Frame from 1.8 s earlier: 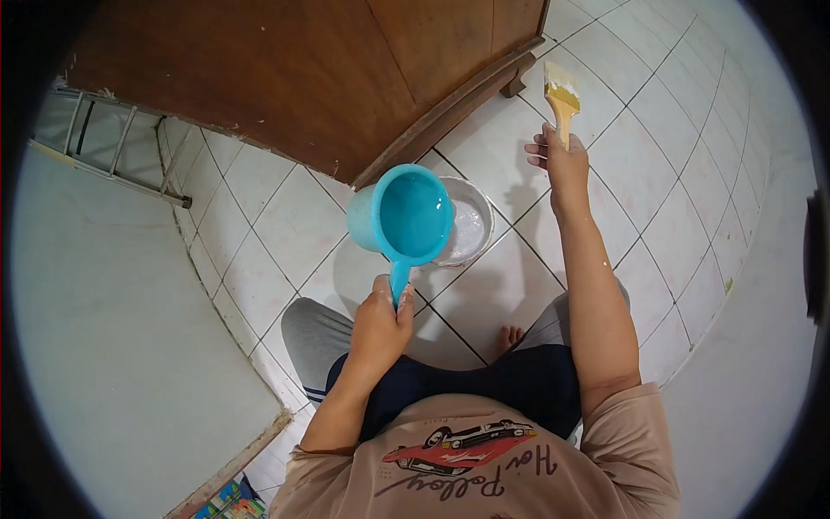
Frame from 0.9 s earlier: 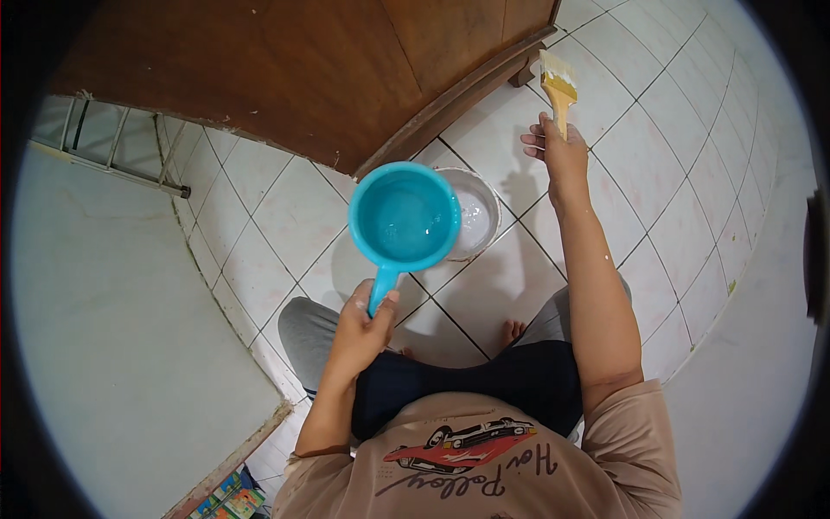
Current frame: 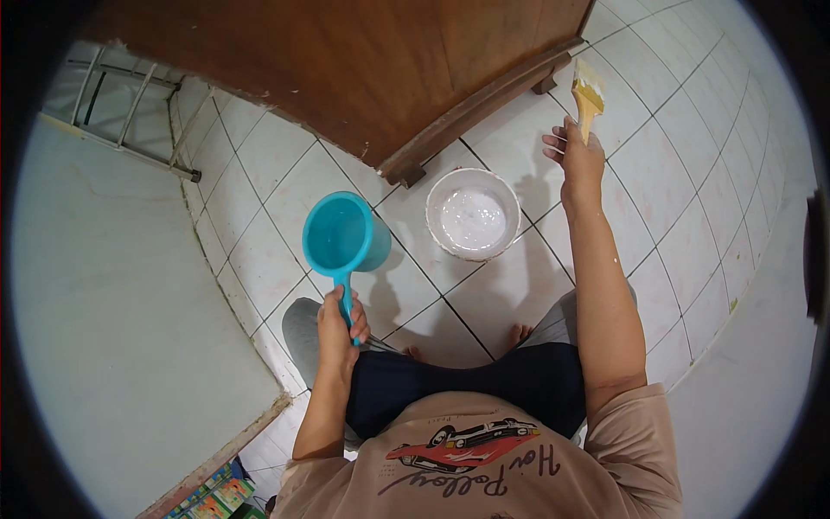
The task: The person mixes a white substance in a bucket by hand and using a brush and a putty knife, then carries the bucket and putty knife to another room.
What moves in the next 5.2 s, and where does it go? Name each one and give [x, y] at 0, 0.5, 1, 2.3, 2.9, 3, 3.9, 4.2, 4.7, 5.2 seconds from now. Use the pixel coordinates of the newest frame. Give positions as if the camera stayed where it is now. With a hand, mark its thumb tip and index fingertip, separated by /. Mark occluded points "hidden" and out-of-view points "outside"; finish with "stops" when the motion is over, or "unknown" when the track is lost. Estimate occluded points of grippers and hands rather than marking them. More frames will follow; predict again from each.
turquoise plastic water dipper: [344, 235] [331, 209] [340, 208] [330, 208] [330, 208] [330, 208] [330, 208] [330, 208] [330, 208] hidden
yellow paintbrush: [587, 100] [587, 100] [566, 112] [447, 211] [474, 207] [474, 207] [474, 207] hidden hidden hidden
left hand: [337, 287]/[353, 295] [344, 231]/[361, 235] [356, 232]/[371, 240] [431, 239]/[431, 228] [401, 255]/[404, 264] [382, 273]/[389, 286] outside outside outside outside
right hand: [568, 119]/[562, 126] [564, 120]/[559, 127] [556, 134]/[561, 161] [451, 245]/[464, 242] [498, 206]/[508, 214] [519, 238]/[532, 250] [277, 430]/[327, 410] [206, 510]/[201, 509] outside outside

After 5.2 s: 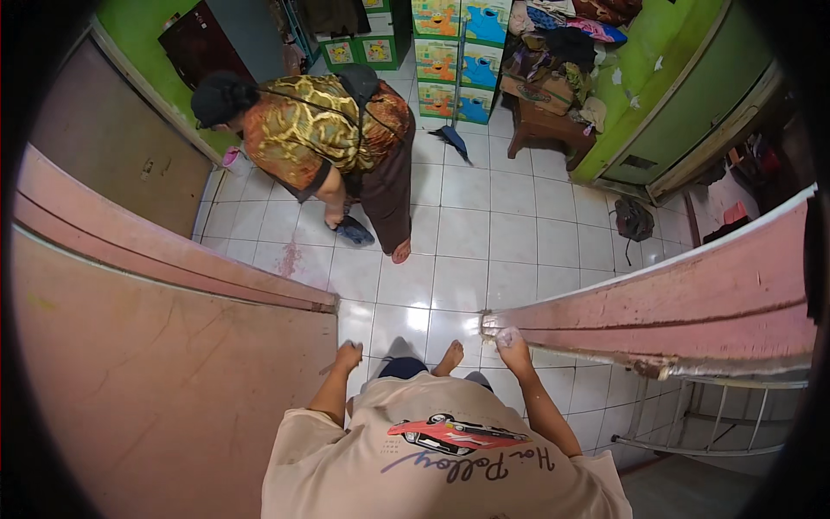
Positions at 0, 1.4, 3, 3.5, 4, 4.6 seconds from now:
left hand: [361, 343]/[357, 350] [408, 243]/[406, 249] [401, 204]/[404, 210] [418, 209]/[422, 213] [337, 82]/[337, 87] [295, 122]/[295, 127]
right hand: [497, 338]/[502, 339] [547, 267]/[546, 269] [497, 124]/[500, 123] [452, 100]/[455, 100] [432, 83]/[435, 81] [414, 68]/[418, 68]

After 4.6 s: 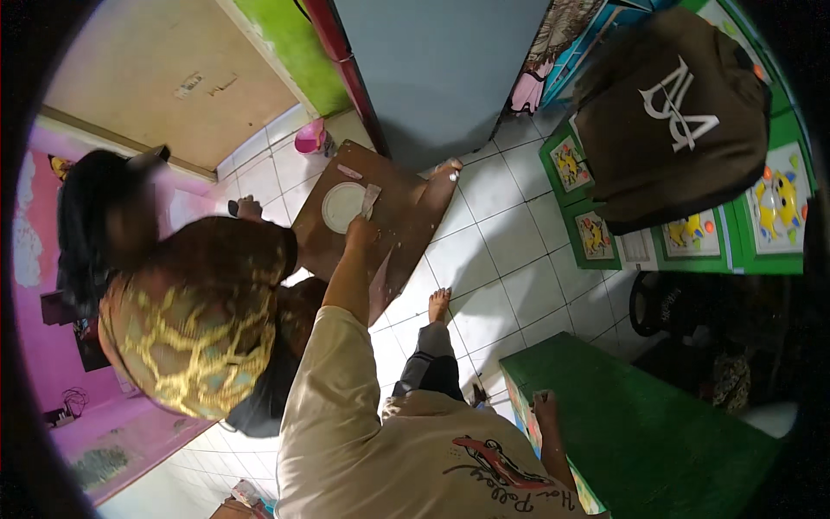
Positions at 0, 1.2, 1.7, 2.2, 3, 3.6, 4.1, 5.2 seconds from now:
paint-stained putty knife: [368, 204] [373, 201] [472, 124] [532, 164] [533, 210] [504, 210] [435, 373] outside
round white bucket lid: [346, 208] [346, 208] [346, 208] [346, 208] [352, 208] [347, 171] [335, 407] outside
left hand: [377, 228]/[371, 230] [380, 232]/[368, 226] [467, 179]/[454, 160] [360, 232]/[363, 236] [346, 235]/[349, 238] [329, 205]/[329, 201] [305, 406]/[312, 391] outside
right hand: [536, 395]/[538, 398] [547, 338]/[550, 340] [474, 178]/[476, 171] [521, 197]/[517, 204] [532, 244]/[526, 250] [513, 248]/[503, 252] [472, 392]/[447, 390] outside

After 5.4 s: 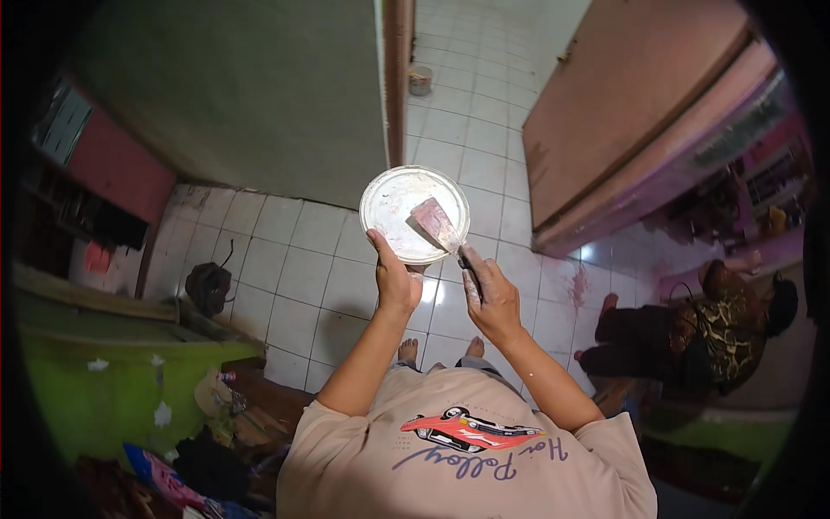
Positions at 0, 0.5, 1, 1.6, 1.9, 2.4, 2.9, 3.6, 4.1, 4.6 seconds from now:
paint-stained putty knife: [447, 240] [429, 290] [432, 289] [441, 288] [472, 307] [444, 296] [464, 318] [448, 321] [468, 330] [445, 315]
round white bucket lid: [414, 215] [364, 296] [357, 309] [337, 331] [315, 321] [320, 328] [347, 337] [368, 327] [350, 312] [361, 301]
left hand: [368, 232]/[394, 216] [338, 269]/[364, 249] [344, 272]/[372, 253] [327, 270]/[356, 250] [317, 265]/[346, 246] [318, 267]/[349, 246] [341, 274]/[371, 260] [358, 277]/[389, 266] [349, 266]/[378, 255] [355, 265]/[384, 252]
right hand: [471, 275]/[470, 247] [459, 330]/[446, 302] [459, 329]/[449, 306] [465, 331]/[459, 308] [490, 343]/[484, 323] [467, 336]/[460, 313] [479, 346]/[462, 348] [466, 344]/[453, 354] [482, 358]/[472, 362] [463, 358]/[455, 335]

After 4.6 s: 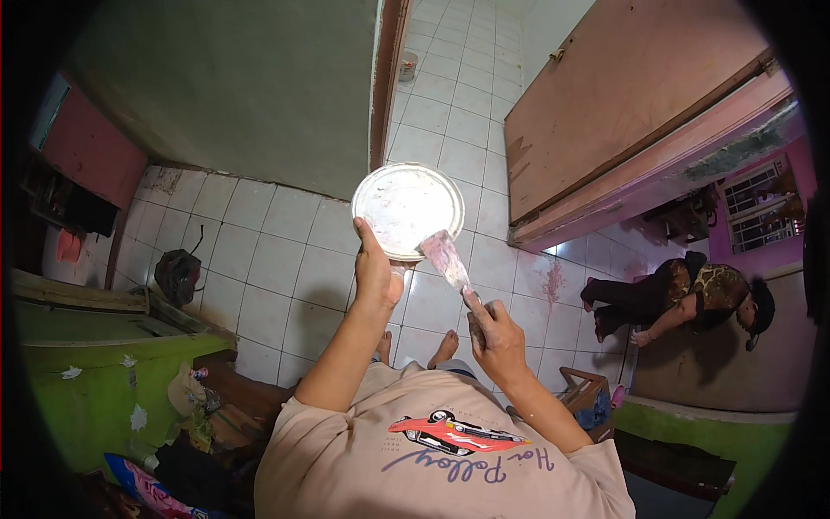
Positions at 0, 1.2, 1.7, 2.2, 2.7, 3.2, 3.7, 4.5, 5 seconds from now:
paint-stained putty knife: [454, 271] [468, 257] [479, 263] [531, 260] [552, 239] [553, 223] [560, 230] [610, 243] [631, 245]
round white bucket lid: [407, 211] [427, 201] [434, 191] [441, 181] [472, 182] [488, 178] [506, 179] [585, 186] [598, 184]
left hand: [357, 218]/[384, 211] [382, 209]/[405, 205] unknown
right hand: [474, 319]/[467, 291] [485, 315]/[485, 280] [498, 314]/[496, 282] [544, 294]/[541, 278] [568, 267]/[567, 257] [571, 250]/[571, 237] [576, 257]/[576, 245] [617, 264]/[617, 258] [637, 261]/[630, 261]

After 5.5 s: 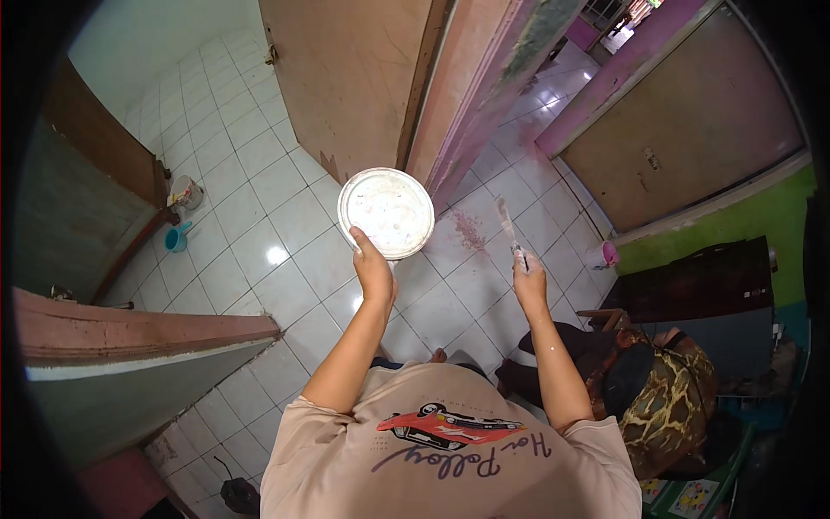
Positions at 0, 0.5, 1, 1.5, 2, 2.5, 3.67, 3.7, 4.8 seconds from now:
paint-stained putty knife: [512, 236] [452, 257] [476, 250] [484, 248] [465, 255] [479, 275] [465, 259] stops
round white bucket lid: [385, 214] [372, 225] [403, 200] [413, 201] [416, 220] [411, 229] [405, 223] [404, 223] [399, 214]
left hand: [349, 230]/[374, 225] [331, 236]/[358, 225] [359, 214]/[380, 206] [372, 212]/[390, 204] [380, 234]/[399, 224] [375, 242]/[398, 234] [373, 233]/[393, 234] [373, 233]/[393, 234] [367, 229]/[388, 229]
right hand: [513, 257]/[515, 253] [459, 277]/[458, 270] [476, 268]/[477, 263] [486, 267]/[491, 261] [469, 279]/[475, 270] [480, 294]/[475, 295] [470, 284]/[464, 294] [469, 279]/[463, 289] [466, 283]/[474, 260]

